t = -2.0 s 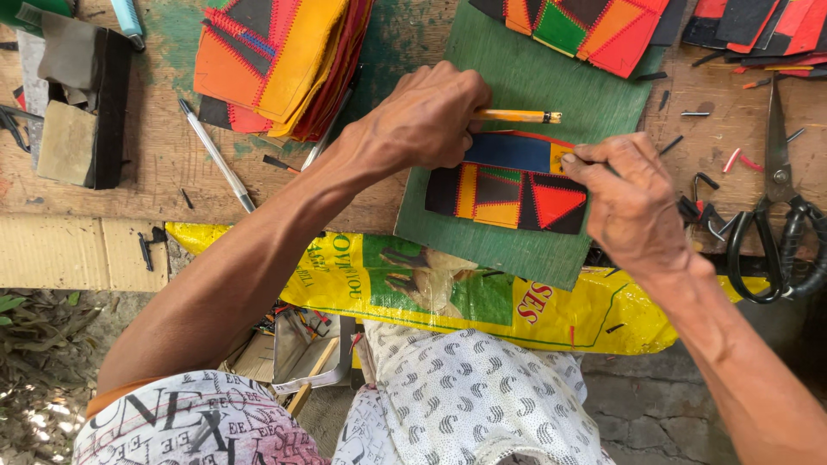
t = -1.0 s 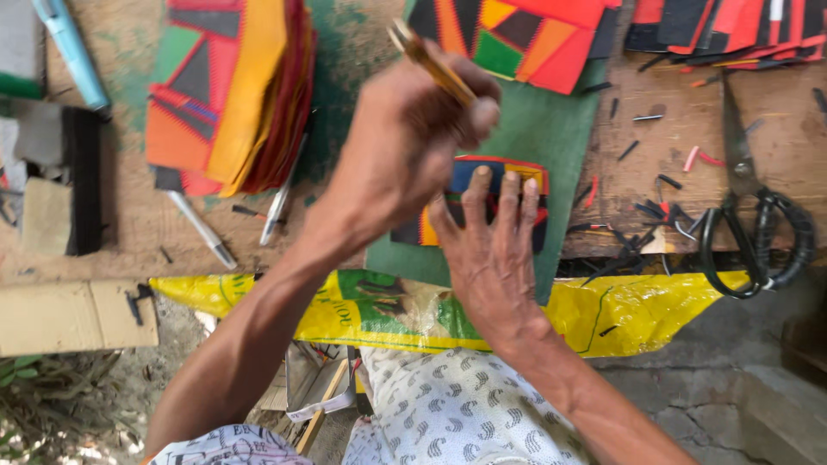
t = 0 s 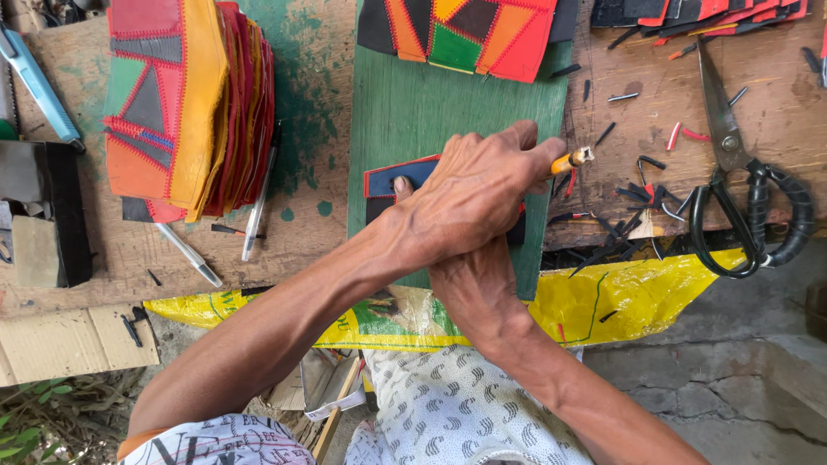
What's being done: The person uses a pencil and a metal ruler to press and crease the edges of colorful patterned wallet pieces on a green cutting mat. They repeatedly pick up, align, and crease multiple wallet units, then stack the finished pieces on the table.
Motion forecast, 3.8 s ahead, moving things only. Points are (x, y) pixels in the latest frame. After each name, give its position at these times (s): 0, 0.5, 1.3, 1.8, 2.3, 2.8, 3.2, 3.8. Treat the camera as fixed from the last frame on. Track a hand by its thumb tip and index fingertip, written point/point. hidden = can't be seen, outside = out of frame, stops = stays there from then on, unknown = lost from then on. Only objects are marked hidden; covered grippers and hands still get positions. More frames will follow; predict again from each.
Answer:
yellow pencil: (558, 165) (549, 136) (554, 138) (533, 133) (441, 151) (412, 117) (513, 113) (347, 180)
blue metal ruler with yellow end: (413, 177) (410, 179) (403, 179) (393, 183) (467, 181) (461, 184) (391, 183) (438, 186)
left hand: (518, 178)/(548, 156) (520, 174)/(530, 152) (523, 160)/(547, 132) (520, 158)/(524, 135) (432, 178)/(452, 137) (425, 153)/(428, 138) (507, 149)/(501, 135) (363, 190)/(355, 179)
right hand: (431, 246)/(411, 196) (433, 249)/(413, 198) (438, 251)/(424, 201) (437, 245)/(418, 198) (445, 246)/(410, 201) (448, 247)/(411, 196) (438, 247)/(417, 197) (452, 244)/(396, 192)

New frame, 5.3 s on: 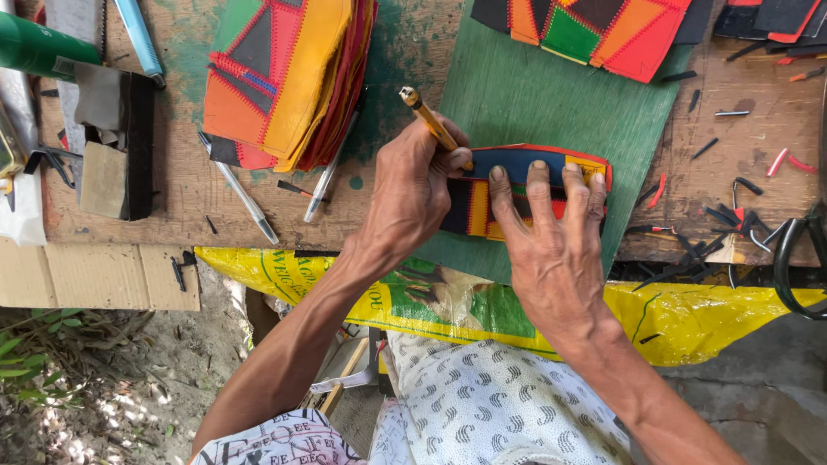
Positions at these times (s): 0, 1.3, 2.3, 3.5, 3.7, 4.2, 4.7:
yellow pencil: (438, 129) (606, 138) (620, 159) (414, 138) (437, 162) (527, 145) (547, 148)
blue metal ruler with yellow end: (527, 168) (546, 178) hidden (638, 180) (642, 175) (664, 182) (679, 186)
left hand: (455, 152)/(455, 143) (598, 174)/(607, 156) (588, 190)/(597, 175) (449, 156)/(445, 146) (454, 166)/(454, 162) (502, 176)/(517, 162) (560, 170)/(575, 159)
right hand: (526, 227)/(500, 175) (492, 239)/(496, 188) (494, 240)/(489, 195) (594, 203)/(637, 182) (596, 204)/(641, 184) (600, 199)/(647, 179) (600, 201)/(650, 175)

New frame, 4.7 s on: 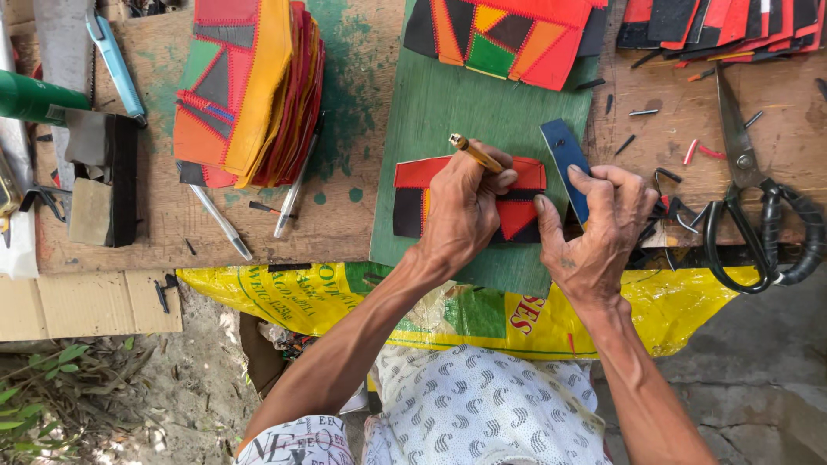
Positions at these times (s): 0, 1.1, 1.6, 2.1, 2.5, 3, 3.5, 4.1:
yellow pencil: (479, 156) (308, 233) (351, 250) (373, 191) (343, 49) outside (173, 46) (343, 198)
blue metal ruler with yellow end: (571, 173) (526, 185) (550, 264) (550, 264) (550, 264) (550, 264) (540, 267) (622, 287)
patchwork wallet piece with red band: (469, 199) (469, 199) (491, 118) (480, 32) (459, 42) stops
patchwork wallet piece with yellow band: (233, 80) (233, 80) (233, 80) (233, 80) (233, 80) (233, 80) (203, 120) (453, 207)
left hand: (496, 175)/(503, 163) (340, 243)/(344, 232) (362, 244)/(361, 236) (375, 196)/(381, 189) (344, 56)/(348, 6) (226, 6)/outside (131, 40)/(80, 2) (378, 231)/(371, 217)
right hand: (537, 200)/(574, 172) (510, 224)/(512, 171) (592, 100)/(616, 60) (512, 135)/outside (542, 56)/outside (646, 107)/(679, 51) (587, 241)/(617, 215) (658, 266)/(669, 255)

